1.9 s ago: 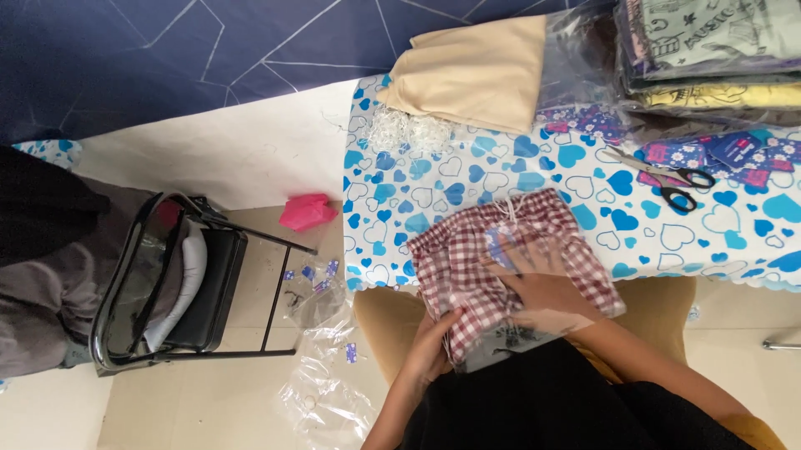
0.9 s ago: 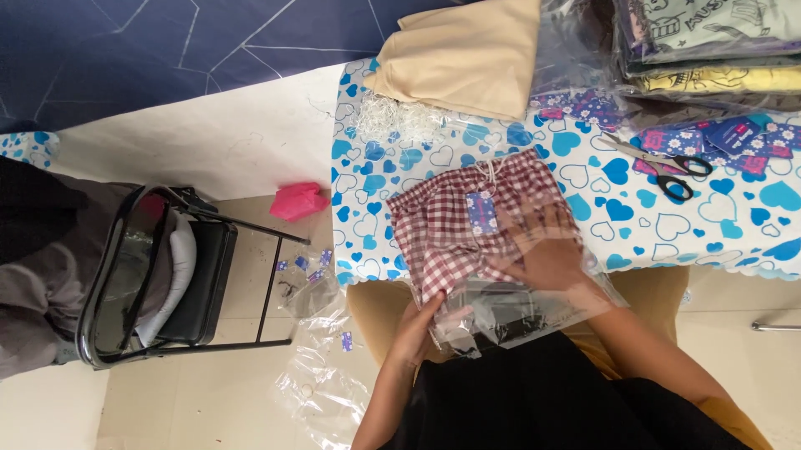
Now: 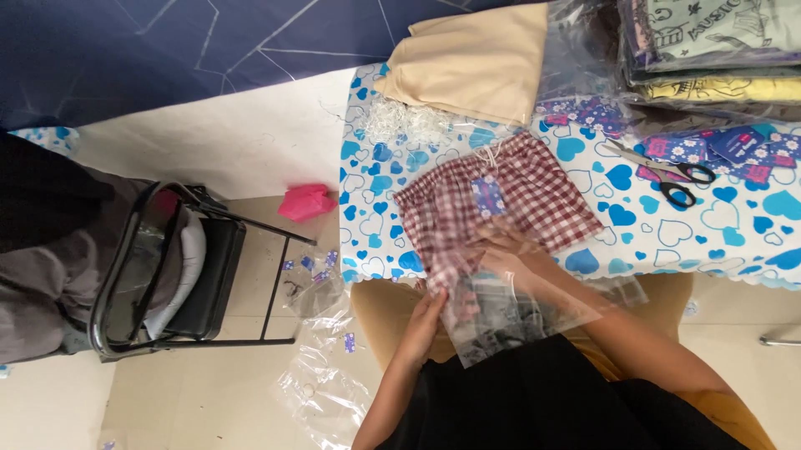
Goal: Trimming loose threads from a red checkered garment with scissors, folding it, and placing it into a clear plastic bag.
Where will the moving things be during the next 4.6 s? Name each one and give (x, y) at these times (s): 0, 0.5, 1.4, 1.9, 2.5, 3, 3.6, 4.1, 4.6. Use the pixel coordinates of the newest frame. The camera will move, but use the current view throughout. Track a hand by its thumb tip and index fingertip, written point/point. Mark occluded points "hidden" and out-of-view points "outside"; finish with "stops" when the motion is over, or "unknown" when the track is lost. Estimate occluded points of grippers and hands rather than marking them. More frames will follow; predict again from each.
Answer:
red checkered shorts: (492, 210) (494, 214) (493, 232) (480, 223) (476, 221) (458, 212) (498, 206) stops
clear plastic bag: (507, 247) (510, 249) (510, 274) (505, 267) (496, 254) (483, 248) (523, 252) (518, 250) (513, 251)
left hand: (452, 285)/(448, 282) (461, 290)/(450, 283) (471, 342)/(477, 315) (437, 315)/(439, 331) (610, 330)/(599, 303) (621, 333)/(616, 323) (417, 222)/(412, 208) (414, 210)/(396, 191) (409, 203)/(391, 191)
right hand: (516, 280)/(488, 229) (472, 267)/(448, 252) (529, 250)/(545, 210) (508, 251)/(512, 213) (486, 250)/(481, 220) (464, 232)/(469, 201) (493, 248)/(491, 212) (489, 262)/(476, 238) (458, 269)/(450, 260)

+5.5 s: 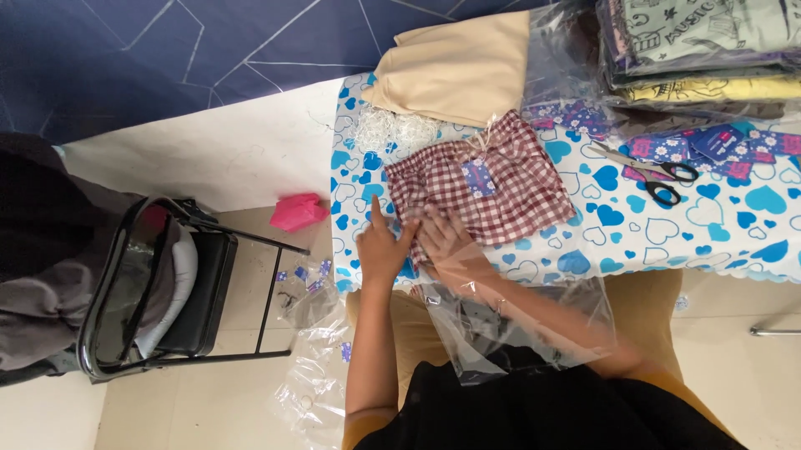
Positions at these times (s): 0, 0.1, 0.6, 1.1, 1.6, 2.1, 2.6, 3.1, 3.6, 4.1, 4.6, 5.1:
red checkered shorts: (481, 190) (478, 188) (479, 190) (463, 191) (472, 195) (471, 190) (543, 166) (472, 120) (477, 163) stops
clear plastic bag: (498, 247) (497, 248) (498, 247) (481, 240) (486, 244) (486, 238) (546, 224) (506, 172) (500, 207) (493, 211) stops
left hand: (419, 219)/(378, 199) (423, 211)/(383, 184) (463, 221)/(444, 179) (466, 206)/(437, 163) (451, 200)/(416, 159) (428, 311)/(430, 306) (411, 298)/(418, 297) (412, 311)/(414, 296) (424, 311)/(423, 287) (486, 356)/(489, 352) (487, 356)/(490, 348) (508, 331)/(517, 318)
right hand: (417, 253)/(415, 227) (425, 274)/(425, 237) (619, 371)/(578, 380) (476, 187)/(479, 147) (515, 160)/(517, 137) (532, 193)/(548, 168) (601, 156)/(601, 147) (419, 156)/(417, 143) (534, 218)/(515, 199) (540, 253)/(539, 219) stops

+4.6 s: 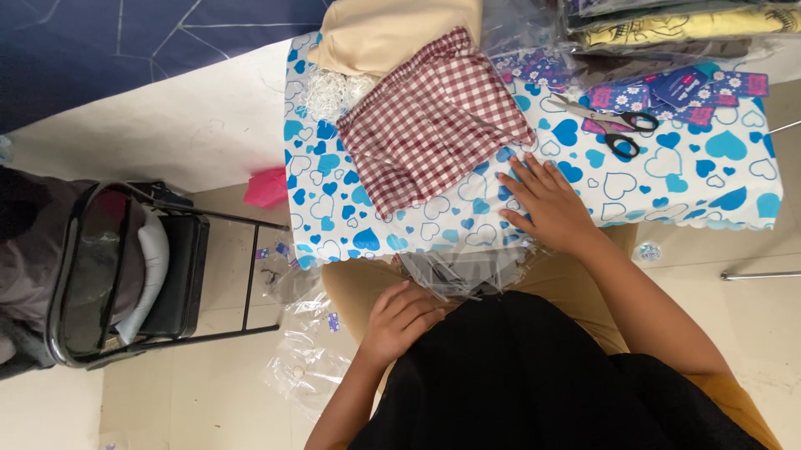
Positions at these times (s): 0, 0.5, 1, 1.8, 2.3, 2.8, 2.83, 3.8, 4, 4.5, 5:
red checkered shorts: (436, 122) (436, 122) (436, 122) (438, 135) (427, 159) stops
clear plastic bag: (456, 172) (456, 172) (456, 172) (463, 192) (440, 215) (439, 206) (439, 203) (427, 165) stops
left hand: (444, 319)/(446, 311) (467, 293)/(474, 280) (469, 314)/(470, 313) (395, 255)/(403, 242) (354, 263)/(349, 245) (354, 250)/(362, 235) (352, 249)/(362, 235) (350, 214)/(319, 196) (378, 185)/(364, 158) (401, 166)/(371, 137) (402, 163)/(368, 139)
right hand: (501, 213)/(500, 178) (502, 214)/(499, 179) (502, 213)/(500, 179) (578, 206)/(558, 180) (530, 237)/(511, 213) (520, 218)/(513, 208) (522, 212)/(515, 202) (506, 150)/(520, 140) (496, 137)/(506, 96) (446, 135)/(458, 95) (444, 132)/(458, 97)

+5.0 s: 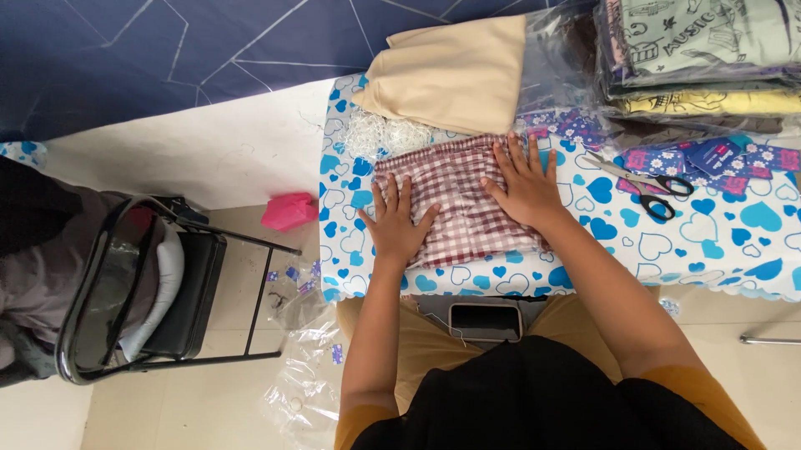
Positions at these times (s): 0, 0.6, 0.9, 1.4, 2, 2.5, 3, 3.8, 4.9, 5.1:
red checkered shorts: (457, 202) (458, 202) (459, 202) (460, 206) (464, 202) (464, 212) (466, 238) (452, 238) stops
clear plastic bag: (457, 204) (458, 203) (459, 203) (460, 207) (465, 205) (467, 214) (468, 241) (452, 241) stops
left hand: (439, 205)/(406, 179) (438, 205)/(404, 178) (436, 207)/(404, 178) (302, 256)/(310, 231) (503, 269)/(497, 235) (521, 295)/(506, 239) (467, 280)/(485, 256) (424, 303)/(434, 304) (396, 211)/(380, 183) (348, 229)/(335, 219)
right hand: (482, 179)/(496, 146) (483, 179)/(497, 147) (486, 181)/(501, 147) (569, 181)/(570, 172) (582, 193)/(587, 177) (592, 197)/(595, 176) (603, 194)/(606, 175) (603, 186)/(607, 168) (463, 212)/(474, 186) (527, 218)/(538, 202)

